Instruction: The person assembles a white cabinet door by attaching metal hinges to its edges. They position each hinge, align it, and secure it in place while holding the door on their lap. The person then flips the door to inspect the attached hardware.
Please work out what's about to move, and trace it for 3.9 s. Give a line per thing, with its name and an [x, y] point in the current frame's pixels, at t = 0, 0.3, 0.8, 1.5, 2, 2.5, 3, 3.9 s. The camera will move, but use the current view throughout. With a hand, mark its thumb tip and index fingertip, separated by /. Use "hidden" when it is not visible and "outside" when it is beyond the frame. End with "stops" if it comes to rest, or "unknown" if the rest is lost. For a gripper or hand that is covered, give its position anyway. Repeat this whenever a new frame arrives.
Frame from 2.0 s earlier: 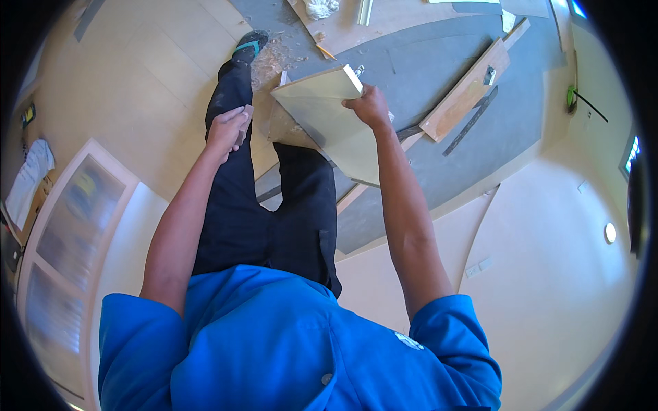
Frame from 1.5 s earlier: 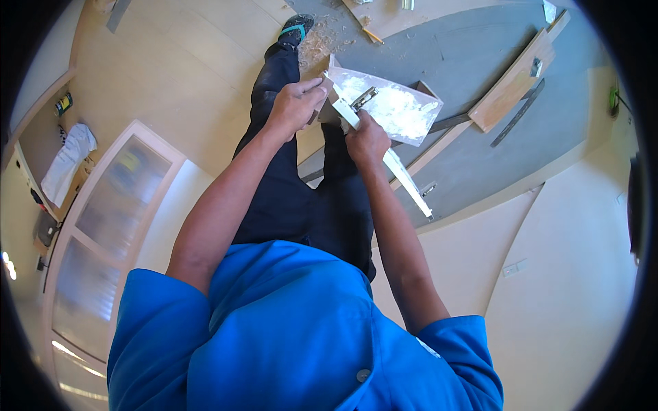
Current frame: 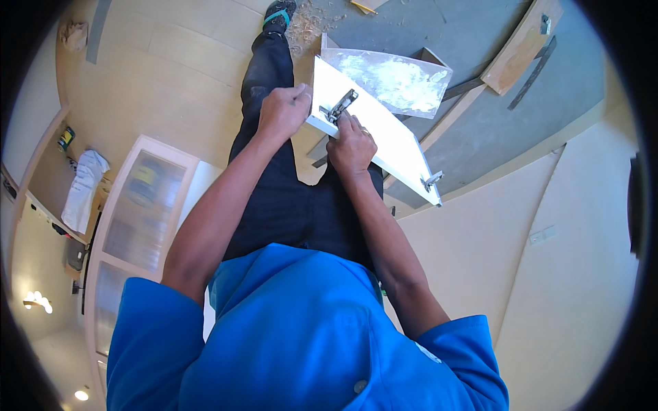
white cabinet door with hinges: [372, 128] [370, 122] [369, 122] [395, 69] [399, 68] [381, 78] [367, 122] [368, 126]
small wooden hand plane: [304, 102] [292, 75] [304, 84] [277, 78] [282, 77] [285, 75] [277, 106] [288, 84]
left hand: [305, 91]/[305, 91] [302, 64]/[301, 68] [304, 71]/[303, 74] [275, 70]/[273, 61] [280, 70]/[279, 62] [285, 70]/[281, 64] [277, 95]/[277, 91] [298, 73]/[301, 74]
right hand: [338, 139]/[342, 117] [338, 141]/[342, 118] [335, 141]/[339, 116] [407, 38]/[410, 28] [412, 34]/[412, 24] [388, 67]/[394, 48] [332, 143]/[332, 126] [317, 144]/[320, 124]

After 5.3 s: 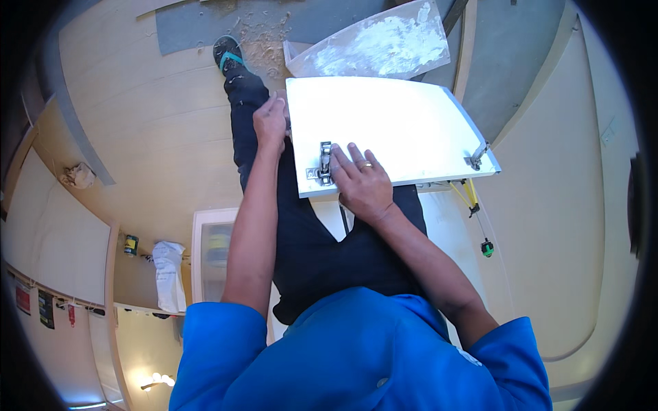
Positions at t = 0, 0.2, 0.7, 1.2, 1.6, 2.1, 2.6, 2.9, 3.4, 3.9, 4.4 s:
small wooden hand plane: [283, 115] [279, 109] [268, 109] [277, 112] [282, 103] [279, 96] [277, 119] [275, 100] [277, 100] [281, 110] [286, 135]
left hand: [281, 98]/[280, 93] [280, 96]/[280, 91] [259, 97]/[268, 98] [280, 116]/[279, 97] [274, 89]/[280, 92] [279, 71]/[288, 82] [277, 92]/[289, 99] [274, 80]/[284, 89] [277, 80]/[278, 91] [280, 88]/[274, 100] [281, 105]/[278, 114]

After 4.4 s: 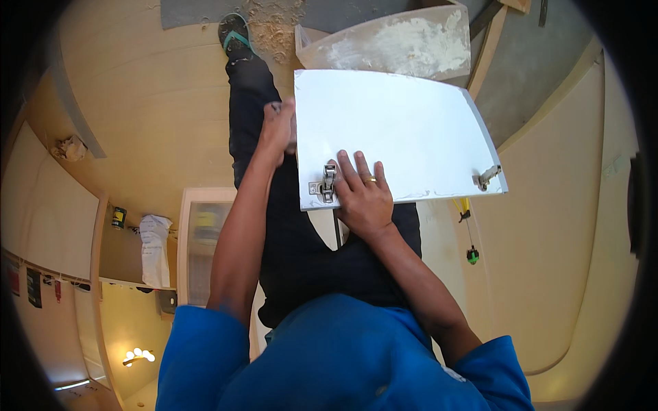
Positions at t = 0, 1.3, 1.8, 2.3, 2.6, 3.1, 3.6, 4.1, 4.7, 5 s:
white cabinet door with hinges: [391, 134] [382, 135] [389, 135] [391, 137] [390, 139] [392, 143] [380, 72] [381, 60] [386, 139] [387, 140]
small wooden hand plane: [291, 125] [297, 78] [298, 120] [303, 184] [300, 142] [248, 218] [276, 195] [283, 203] [285, 182] [297, 179]
left hand: [289, 94]/[285, 102] [294, 59]/[287, 69] [296, 94]/[291, 104] [295, 154]/[295, 160] [297, 117]/[297, 130] [232, 197]/[244, 186] [254, 178]/[267, 160] [283, 224]/[277, 168] [288, 190]/[279, 164] [292, 182]/[284, 162]
right hand: [342, 190]/[333, 163] [353, 204]/[348, 183] [354, 197]/[346, 173] [351, 184]/[344, 158] [355, 180]/[347, 153] [361, 175]/[350, 153] [372, 53]/[372, 28] [368, 27]/[368, 5] [363, 155]/[360, 140] [358, 164]/[351, 150]

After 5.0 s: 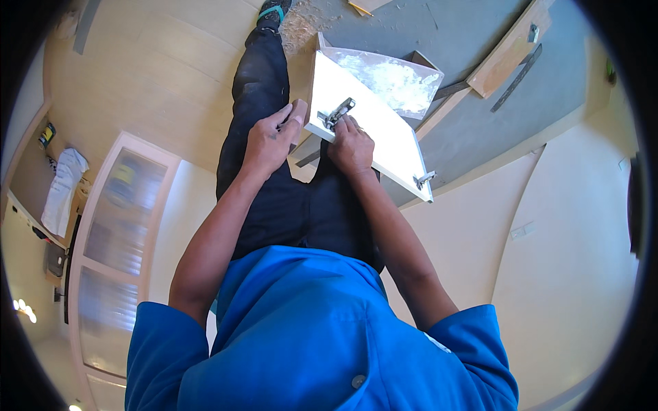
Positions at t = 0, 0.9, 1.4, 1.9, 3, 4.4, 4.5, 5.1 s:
white cabinet door with hinges: [368, 125] [370, 128] [371, 126] [392, 117] [397, 73] [402, 76] [404, 77] [399, 74]
small wooden hand plane: [296, 121] [300, 114] [279, 67] [292, 30] [376, 13] [304, 10] [299, 22] [300, 31]
left hand: [297, 118]/[288, 106] [308, 103]/[295, 97] [285, 56]/[283, 59] [298, 23]/[293, 27] [380, 9]/[377, 10] [306, 9]/[302, 13] [299, 20]/[296, 25] [301, 24]/[300, 28]
right hand: [338, 136]/[338, 123] [329, 137]/[332, 118] [330, 136]/[332, 118] [377, 127]/[396, 124] [431, 63]/[443, 64] [346, 80]/[361, 69] [334, 61]/[354, 45] [432, 34]/[450, 35]

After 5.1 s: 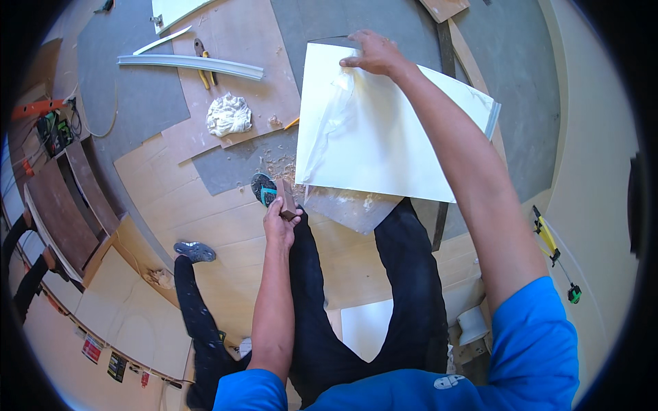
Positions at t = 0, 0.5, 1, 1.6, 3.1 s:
small wooden hand plane: [287, 199] [285, 188] [276, 183] [277, 180] [277, 170]
left hand: [278, 197]/[286, 195] [276, 187]/[283, 185] [265, 180]/[275, 176] [265, 176]/[278, 175] [278, 171]/[272, 170]
right hand: [341, 61]/[349, 33] [310, 60]/[307, 46] [320, 56]/[321, 52] [352, 74]/[364, 60] [345, 70]/[354, 37]

